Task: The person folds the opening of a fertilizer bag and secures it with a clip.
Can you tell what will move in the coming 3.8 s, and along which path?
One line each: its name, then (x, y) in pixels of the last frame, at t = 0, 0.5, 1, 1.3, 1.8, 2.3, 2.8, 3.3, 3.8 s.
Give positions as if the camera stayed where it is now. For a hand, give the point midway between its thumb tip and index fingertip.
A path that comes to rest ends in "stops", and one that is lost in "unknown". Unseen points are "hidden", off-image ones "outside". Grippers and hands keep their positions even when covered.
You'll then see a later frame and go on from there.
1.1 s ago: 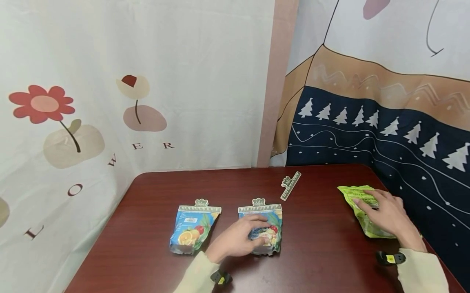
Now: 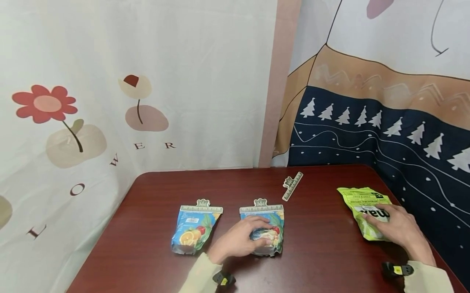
lime green fertilizer bag: (373, 212) (364, 215) (354, 217) (348, 218) (338, 221) (330, 223) (320, 224) (313, 226) (312, 226)
right hand: (367, 210) (360, 212) (350, 215) (343, 217) (333, 221) (325, 223) (315, 224) (307, 225) (310, 223)

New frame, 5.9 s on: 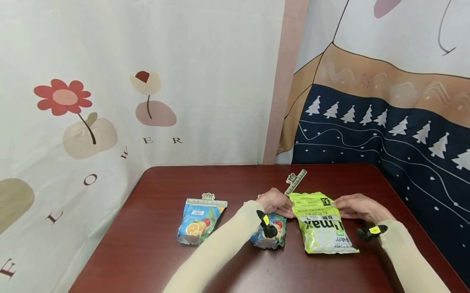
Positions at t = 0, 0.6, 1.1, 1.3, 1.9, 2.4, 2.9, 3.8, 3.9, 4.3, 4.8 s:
lime green fertilizer bag: (321, 222) (322, 220) (323, 217) (322, 213) (324, 211) (324, 211) (323, 210) (324, 217) stops
left hand: (289, 207) (293, 198) (293, 198) (294, 197) (297, 203) (296, 201) (296, 193) (298, 202) (297, 203) (297, 204) (307, 203)
right hand: (326, 206) (332, 198) (337, 200) (339, 199) (347, 205) (345, 202) (343, 195) (339, 202) (339, 203) (338, 204) (330, 203)

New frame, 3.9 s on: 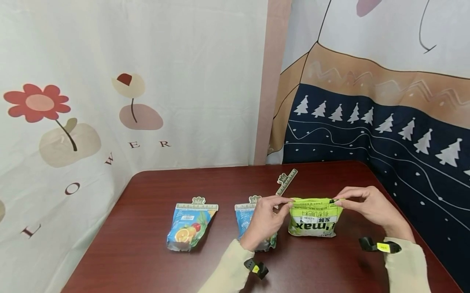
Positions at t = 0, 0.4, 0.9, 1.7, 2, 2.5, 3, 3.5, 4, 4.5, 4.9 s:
left hand: (287, 204) (287, 206) (298, 204) (308, 207) (307, 207) (302, 209) (296, 209) (295, 209) (288, 208) stops
right hand: (329, 203) (329, 203) (321, 203) (313, 207) (315, 207) (319, 207) (325, 207) (326, 207) (332, 206) (333, 206) (337, 207)

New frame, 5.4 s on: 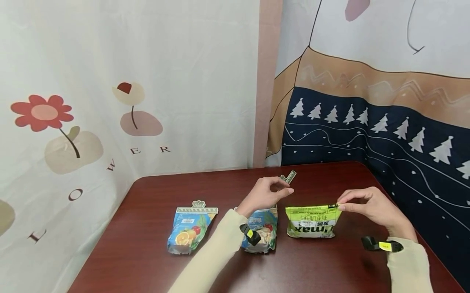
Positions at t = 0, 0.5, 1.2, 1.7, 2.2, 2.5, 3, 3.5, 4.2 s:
left hand: (286, 190) (282, 177) (280, 186) (274, 183) (279, 182) (278, 181) (277, 180) stops

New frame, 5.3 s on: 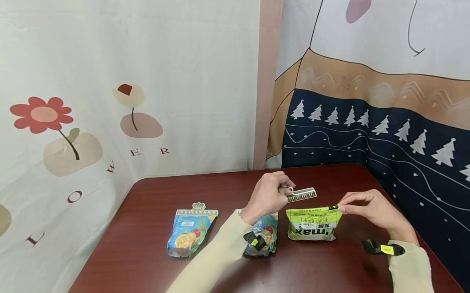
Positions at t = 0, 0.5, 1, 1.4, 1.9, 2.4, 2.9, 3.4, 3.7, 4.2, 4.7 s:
white crown-handled bag clip: (295, 195) (301, 202) (305, 206) (311, 208) (319, 208) (323, 208) (324, 208) (318, 207) (316, 207) (315, 206) (313, 201)
left hand: (284, 190) (290, 196) (295, 201) (302, 204) (311, 207) (316, 207) (319, 208) (319, 208) (304, 209) (286, 211) (285, 205)

